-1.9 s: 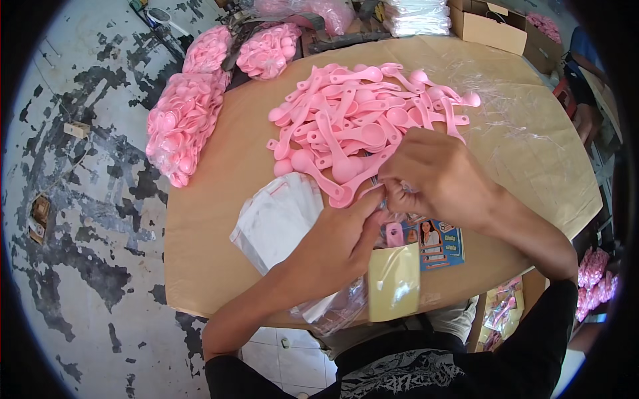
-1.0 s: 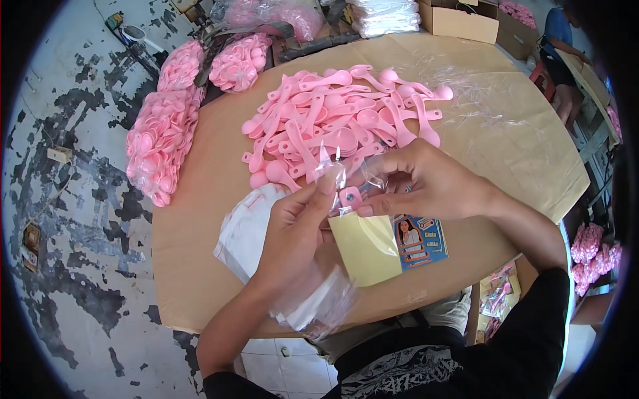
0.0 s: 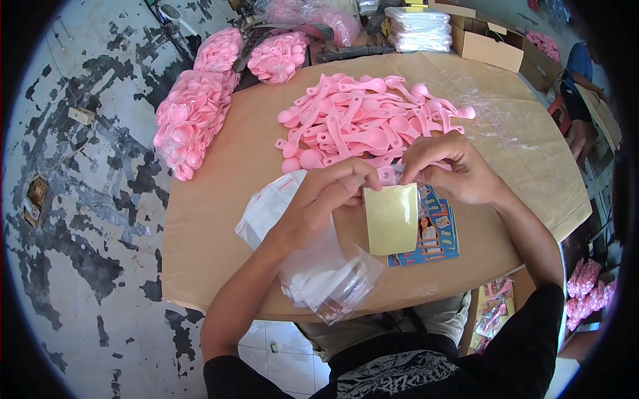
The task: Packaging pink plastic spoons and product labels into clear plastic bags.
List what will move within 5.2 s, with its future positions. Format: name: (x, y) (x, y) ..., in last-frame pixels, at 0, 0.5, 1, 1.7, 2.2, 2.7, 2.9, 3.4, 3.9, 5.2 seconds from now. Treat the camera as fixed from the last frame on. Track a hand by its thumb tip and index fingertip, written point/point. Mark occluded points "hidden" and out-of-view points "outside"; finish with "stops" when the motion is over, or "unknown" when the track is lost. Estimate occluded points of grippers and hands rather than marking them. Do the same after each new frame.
clear bag packed with pink spoon and label: (390, 212) (449, 209) hidden hidden hidden hidden hidden hidden hidden hidden
clear plastic bag: hidden hidden (316, 240) (348, 170) (315, 171) (283, 157) (281, 153) (327, 170) (328, 173) (275, 163)
blue printed label with yellow back: hidden hidden hidden (404, 212) (405, 195) (378, 162) (375, 162) (344, 171) (310, 171) (243, 168)
left hand: (365, 183)/(376, 188) (352, 211)/(350, 153) (303, 288)/(302, 257) (297, 286)/(300, 259) (317, 144)/(331, 130) (315, 144)/(310, 135) (305, 142)/(301, 134) (349, 162)/(352, 155) (289, 148)/(318, 113) (288, 162)/(277, 118)
right hand: (422, 172)/(406, 180) (461, 194)/(449, 167) (352, 236)/(361, 218) (358, 167)/(352, 168) (411, 197)/(404, 181) (397, 163)/(391, 160) (393, 163)/(385, 159) (375, 183)/(362, 179) (344, 168)/(354, 175) (343, 157)/(356, 141)

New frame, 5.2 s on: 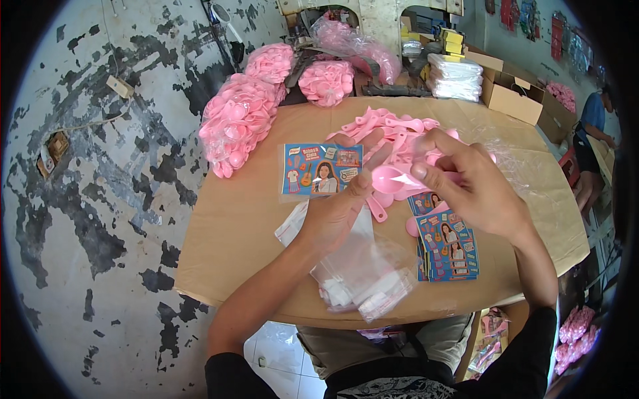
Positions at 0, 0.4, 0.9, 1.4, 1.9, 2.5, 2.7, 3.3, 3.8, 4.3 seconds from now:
clear plastic bag: (349, 172) (344, 172) (432, 146) (394, 184) (403, 215) (401, 230) (402, 229) (404, 218) (418, 224) (413, 225)
blue printed label with yellow back: (323, 170) (316, 173) (425, 163) (401, 198) (408, 232) (406, 240) (406, 237) (409, 231) (420, 234) (414, 235)
pink plastic spoon: (407, 181) (402, 181) (454, 131) (384, 181) (399, 207) (393, 214) (392, 210) (392, 205) (409, 199) (409, 203)
left hand: (365, 173)/(355, 135) (383, 184)/(355, 142) (330, 147)/(336, 139) (406, 205)/(399, 175) (377, 175)/(389, 167) (381, 199)/(388, 185) (383, 196)/(389, 186) (383, 176)/(389, 169) (395, 183)/(404, 174) (401, 192)/(409, 184)
right hand: (414, 175)/(417, 166) (417, 182)/(416, 172) (464, 85)/(465, 92) (390, 117)/(386, 113) (405, 170)/(395, 147) (402, 183)/(395, 169) (406, 183)/(402, 173) (516, 141)/(512, 129) (427, 206)/(416, 194) (427, 201)/(416, 192)

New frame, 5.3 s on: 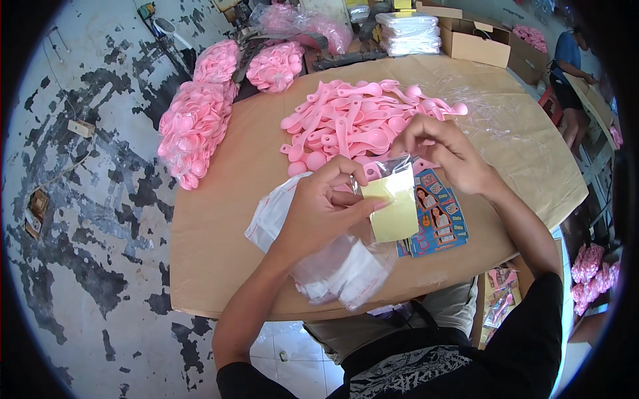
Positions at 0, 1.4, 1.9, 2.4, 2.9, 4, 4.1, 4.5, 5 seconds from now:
clear plastic bag: hidden (305, 187) (286, 152) (256, 161) (270, 165) (267, 160) (267, 160) (311, 197) (251, 165)
blue printed label with yellow back: hidden hidden (399, 183) (376, 164) (359, 183) (303, 165) (301, 166) (283, 197) (218, 174)
left hand: (375, 205)/(366, 184) (328, 253)/(339, 207) (300, 151)/(317, 148) (298, 152)/(292, 142) (326, 164)/(318, 151) (282, 159)/(288, 132) (279, 156)/(286, 135) (341, 204)/(324, 158) (260, 161)/(227, 124)
right hand: (411, 154)/(400, 139) (353, 197)/(348, 199) (416, 181)/(410, 172) (390, 159)/(386, 162) (379, 182)/(370, 180) (325, 159)/(324, 161) (326, 158)/(324, 158) (319, 187)/(328, 185) (345, 182)/(346, 165)

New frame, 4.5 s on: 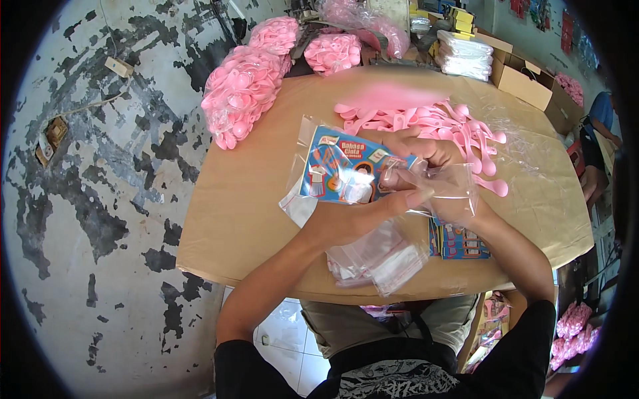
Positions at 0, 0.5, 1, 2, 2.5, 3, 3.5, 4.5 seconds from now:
clear plastic bag: (379, 175) (325, 129) (317, 129) (372, 146) (399, 120) (426, 154) (415, 175) (407, 180)
blue printed label with yellow back: (351, 168) (288, 128) (289, 128) (343, 144) (377, 121) (430, 170) (419, 197) (409, 193)
pink plastic spoon: hidden hidden (416, 126) (397, 151) (406, 119) (419, 156) (405, 165) (395, 158)
left hand: (409, 187)/(404, 140) (338, 127)/(309, 84) (325, 125)/(301, 91) (380, 143)/(356, 110) (358, 133)/(363, 111) (442, 179)/(438, 149) (395, 127)/(406, 124) (391, 131)/(401, 128)
right hand: (388, 167)/(393, 168) (390, 175)/(393, 160) (430, 158)/(418, 156) (433, 150)/(420, 134) (445, 109)/(452, 98) (421, 96)/(434, 108) (430, 113)/(423, 104) (516, 100)/(510, 94)

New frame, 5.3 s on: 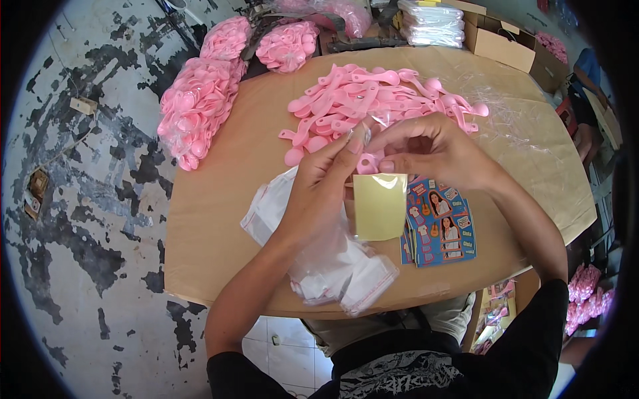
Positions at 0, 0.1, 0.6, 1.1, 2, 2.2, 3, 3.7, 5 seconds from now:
blue printed label with yellow back: (379, 206) (382, 202) (387, 191) (389, 199) hidden hidden hidden hidden hidden
pink plastic spoon: (367, 167) (365, 160) (370, 154) hidden hidden hidden hidden hidden hidden
clear plastic bag: hidden hidden hidden hidden (330, 231) (311, 233) (304, 218) (311, 217) (441, 246)
blue printed label with yellow back: hidden hidden hidden hidden hidden hidden (431, 191) (433, 176) (402, 265)
left hand: (354, 138)/(367, 119) (353, 134)/(369, 117) (358, 146)/(374, 131) (369, 170)/(367, 163) (315, 285)/(310, 248) (318, 286)/(314, 252) (316, 216)/(338, 187) (356, 193)/(338, 174) (461, 245)/(437, 192)
right hand: (384, 157)/(369, 147) (388, 154)/(372, 143) (411, 141)/(391, 135) (423, 146)/(414, 158) (373, 231)/(379, 215) (349, 235)/(359, 233) (429, 196)/(426, 179) (442, 172)/(429, 169) (442, 225)/(431, 221)

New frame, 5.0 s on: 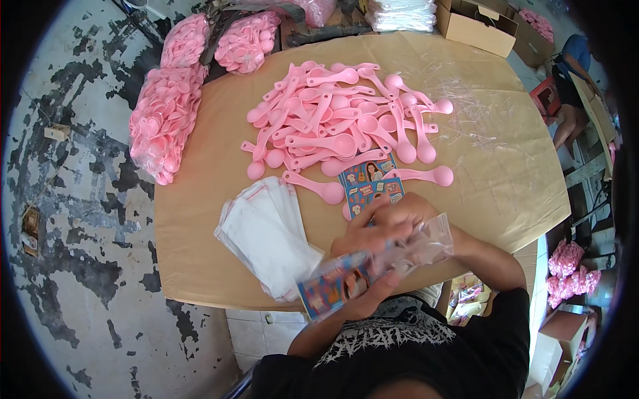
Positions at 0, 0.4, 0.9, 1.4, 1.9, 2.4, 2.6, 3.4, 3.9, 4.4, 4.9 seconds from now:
clear plastic bag: (371, 267) (340, 243) (334, 232) (430, 203) (402, 229) (407, 249) (411, 253) (417, 250) (398, 235) (406, 232) (408, 230)
blue printed label with yellow back: (337, 283) (311, 252) (309, 241) (414, 209) (407, 256) (409, 265) (410, 271) (416, 265) (403, 256) (406, 251) (408, 249)
pink plastic spoon: (403, 136) (411, 139) (414, 192) (414, 202) (402, 226) (413, 236) (416, 244) (420, 244) (406, 235) (414, 212) (409, 218)
left hand: (389, 268)/(364, 229) (361, 243)/(325, 212) (334, 237)/(309, 201) (371, 243)/(342, 190) (396, 231)/(403, 208) (393, 221)/(396, 201) (398, 226)/(402, 209) (402, 228)/(400, 199) (381, 213)/(391, 192) (382, 211)/(391, 194) (390, 218)/(397, 201)
right hand: (374, 248)/(367, 242) (391, 125)/(404, 114) (444, 174)/(431, 165) (460, 180)/(465, 113) (408, 192)/(393, 156) (402, 210)/(395, 194) (414, 206)/(408, 194) (418, 202)/(418, 192) (504, 124)/(499, 114) (413, 221)/(404, 197) (422, 216)/(411, 204)

